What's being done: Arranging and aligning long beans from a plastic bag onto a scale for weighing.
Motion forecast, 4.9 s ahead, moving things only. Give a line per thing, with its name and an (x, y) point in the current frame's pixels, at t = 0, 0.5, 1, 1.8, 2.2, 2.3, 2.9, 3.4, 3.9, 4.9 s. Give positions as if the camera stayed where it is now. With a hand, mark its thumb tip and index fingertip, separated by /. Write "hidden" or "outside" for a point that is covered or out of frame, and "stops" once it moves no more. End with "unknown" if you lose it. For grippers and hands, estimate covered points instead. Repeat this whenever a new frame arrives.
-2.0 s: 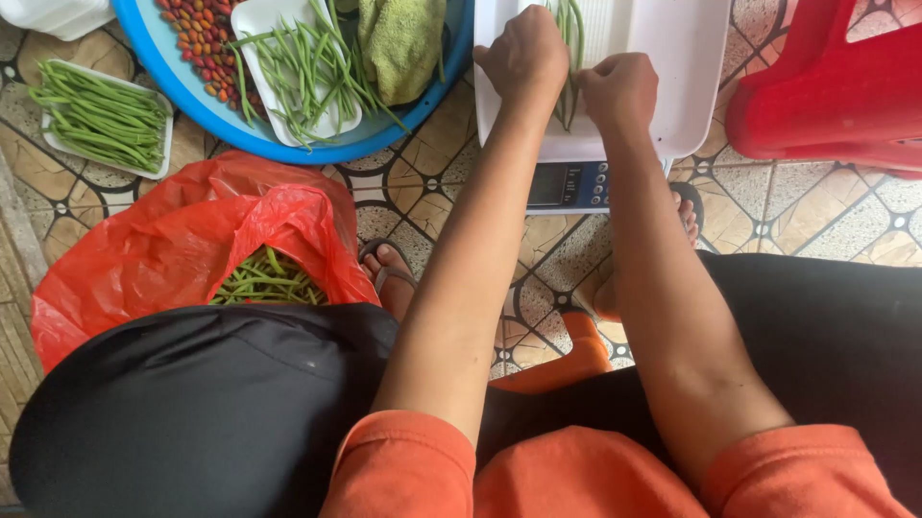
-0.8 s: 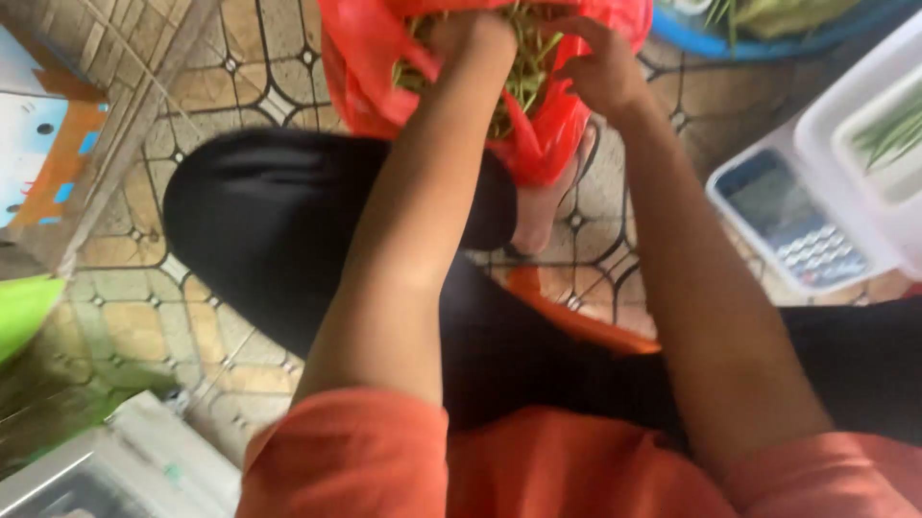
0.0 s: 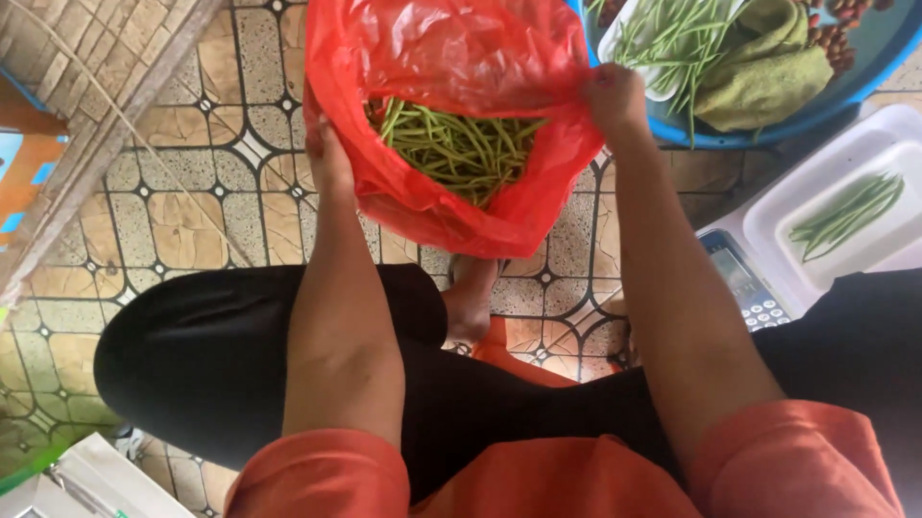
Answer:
red plastic bag of beans: (454, 122) (515, 103) (532, 115) (504, 110) stops
left hand: (324, 117)/(315, 109) (363, 85)/(350, 98) (385, 36)/(364, 36) (397, 72)/(410, 64) (418, 94)/(404, 101) (422, 85)/(407, 86) (484, 72)/(484, 72) (409, 42)/(400, 14) (442, 128)/(437, 123) (432, 93)/(422, 73)

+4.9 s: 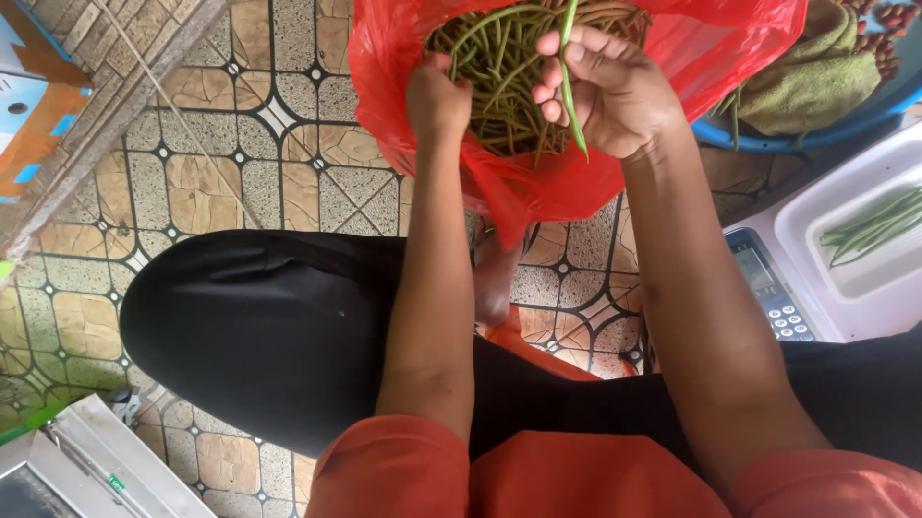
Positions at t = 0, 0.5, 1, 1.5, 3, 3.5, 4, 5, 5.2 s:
bunch of green beans: (571, 79) (609, 77) (601, 61) (649, 78) (639, 81) (625, 74) (612, 77) (624, 81) (627, 65)
left hand: (462, 82)/(454, 62) outside unknown
right hand: (564, 51)/(542, 47) (619, 36)/(600, 42) (609, 28)/(604, 7) (647, 14)/(637, 16) (635, 16)/(613, 16) (612, 25)/(600, 38) (616, 18)/(584, 20) (602, 48)/(569, 53) outside/(599, 0)

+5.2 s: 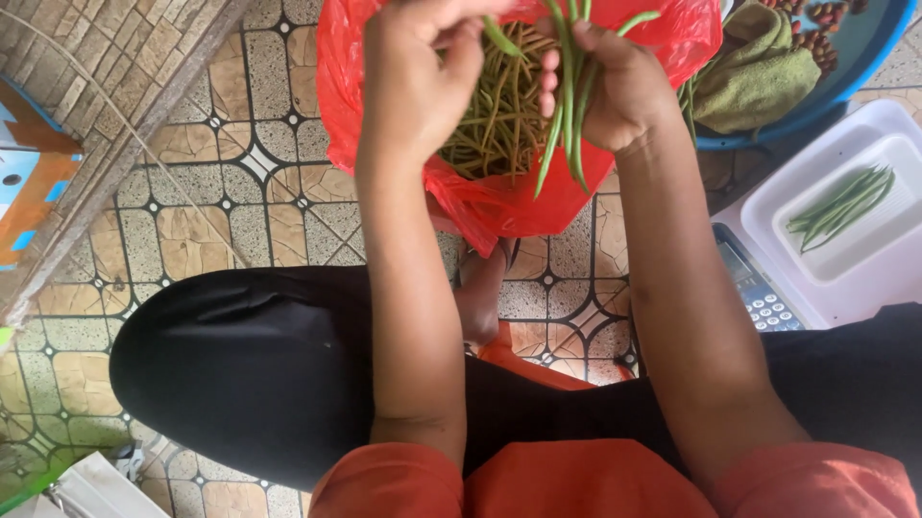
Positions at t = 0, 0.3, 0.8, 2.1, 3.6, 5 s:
bunch of green beans: (572, 86) (593, 56) (601, 53) (631, 64) (641, 66) (639, 66)
left hand: (469, 31)/(512, 13) (558, 112)/(591, 123) (557, 95)/(558, 93) (481, 69)/(509, 63) outside/(451, 1) (490, 123)/(488, 122)
right hand: (575, 21)/(537, 32) outside/(588, 4) outside outside/(641, 33) (631, 42)/(636, 29) (640, 4)/(647, 26)

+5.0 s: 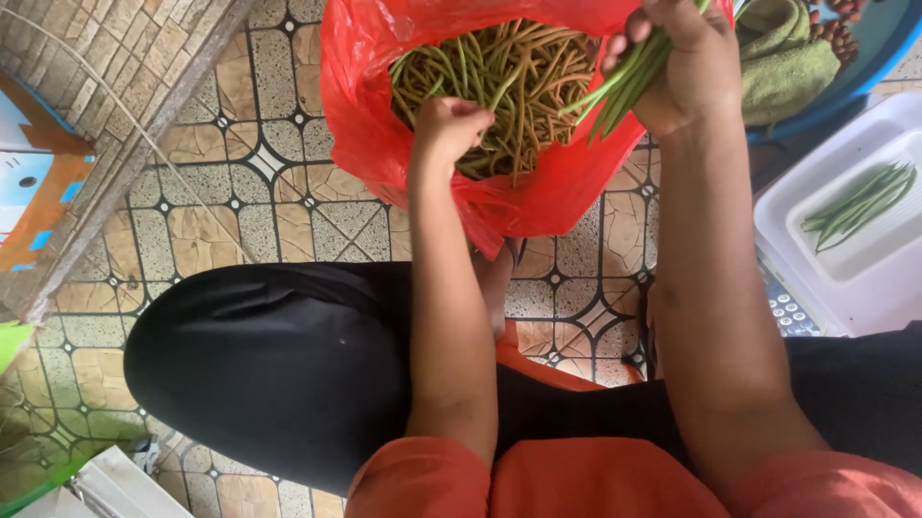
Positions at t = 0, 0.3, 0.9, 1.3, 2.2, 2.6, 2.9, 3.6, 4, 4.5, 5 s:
bunch of green beans: (641, 60) (617, 64) (603, 54) (614, 57) (646, 63) (634, 73) (625, 69) (614, 68) (633, 69) stops
right hand: outside/(650, 19) (596, 21)/(589, 30) (594, 22)/(602, 4) (621, 6)/(619, 4) (642, 29)/(637, 30) (634, 35)/(614, 18) (662, 12)/(614, 9) (626, 12)/(616, 33) outside/(638, 15) (650, 8)/(649, 14) outside

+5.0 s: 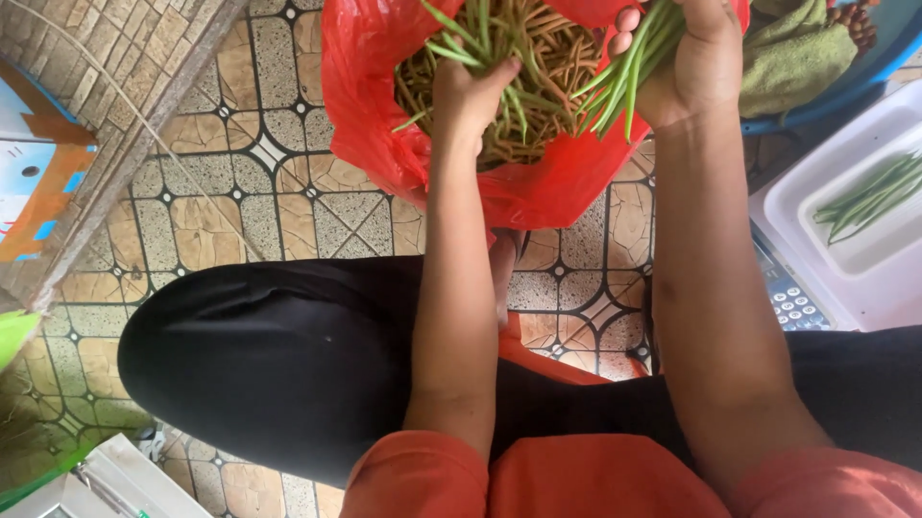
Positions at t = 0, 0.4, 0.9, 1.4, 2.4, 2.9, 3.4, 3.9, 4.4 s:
bunch of green beans: (641, 55) (640, 50) (637, 48) (640, 59) (575, 95) (631, 71) (619, 78) (604, 82) (625, 78)
left hand: (514, 63)/(489, 40) (528, 291)/(493, 287) (592, 145)/(559, 150) (479, 137)/(497, 137) (521, 29)/(553, 5) (489, 109)/(481, 110) (501, 115)/(477, 122) (447, 86)/(445, 84) (456, 120)/(462, 104)
right hand: outside outside outside/(642, 4) outside/(659, 18) (557, 67)/(530, 79) (617, 15)/(629, 27) (590, 52)/(607, 56) (570, 67)/(584, 52) (599, 49)/(613, 53)

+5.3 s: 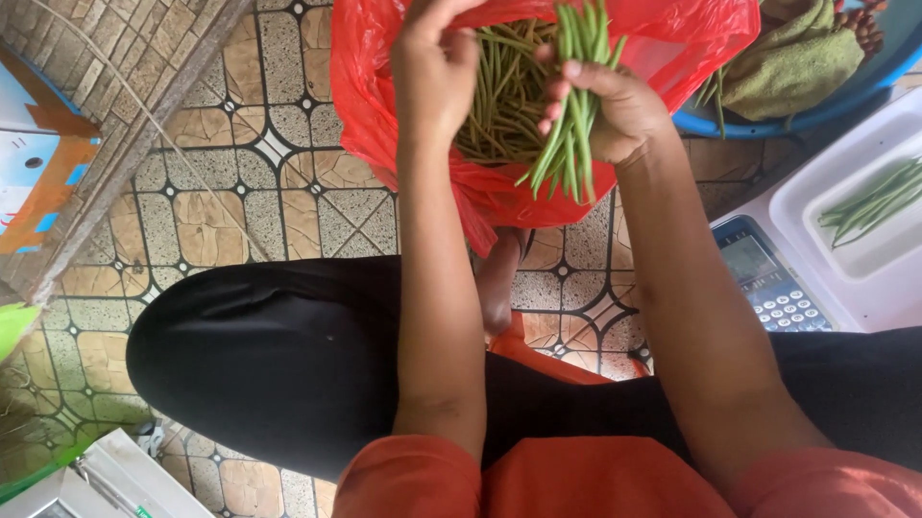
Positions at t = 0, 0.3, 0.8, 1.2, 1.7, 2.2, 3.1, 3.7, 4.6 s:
bunch of green beans: (579, 98) (603, 86) (614, 72) (578, 97) (577, 72) (593, 65) (624, 54) (741, 54) (887, 215)
left hand: (458, 35)/outside (495, 98)/(469, 106) (510, 121)/(498, 127) (532, 127)/(526, 125) (522, 81)/(521, 59) (515, 22)/(509, 59) (512, 53)/(598, 46) (712, 41)/(711, 22) (851, 215)/(864, 194)
right hand: (562, 68)/(537, 58) (607, 36)/(578, 26) (600, 37)/(582, 27) (556, 64)/(547, 84) (561, 45)/(559, 50) (601, 10)/(598, 11) outside (707, 35)/(729, 22) (881, 212)/(885, 227)

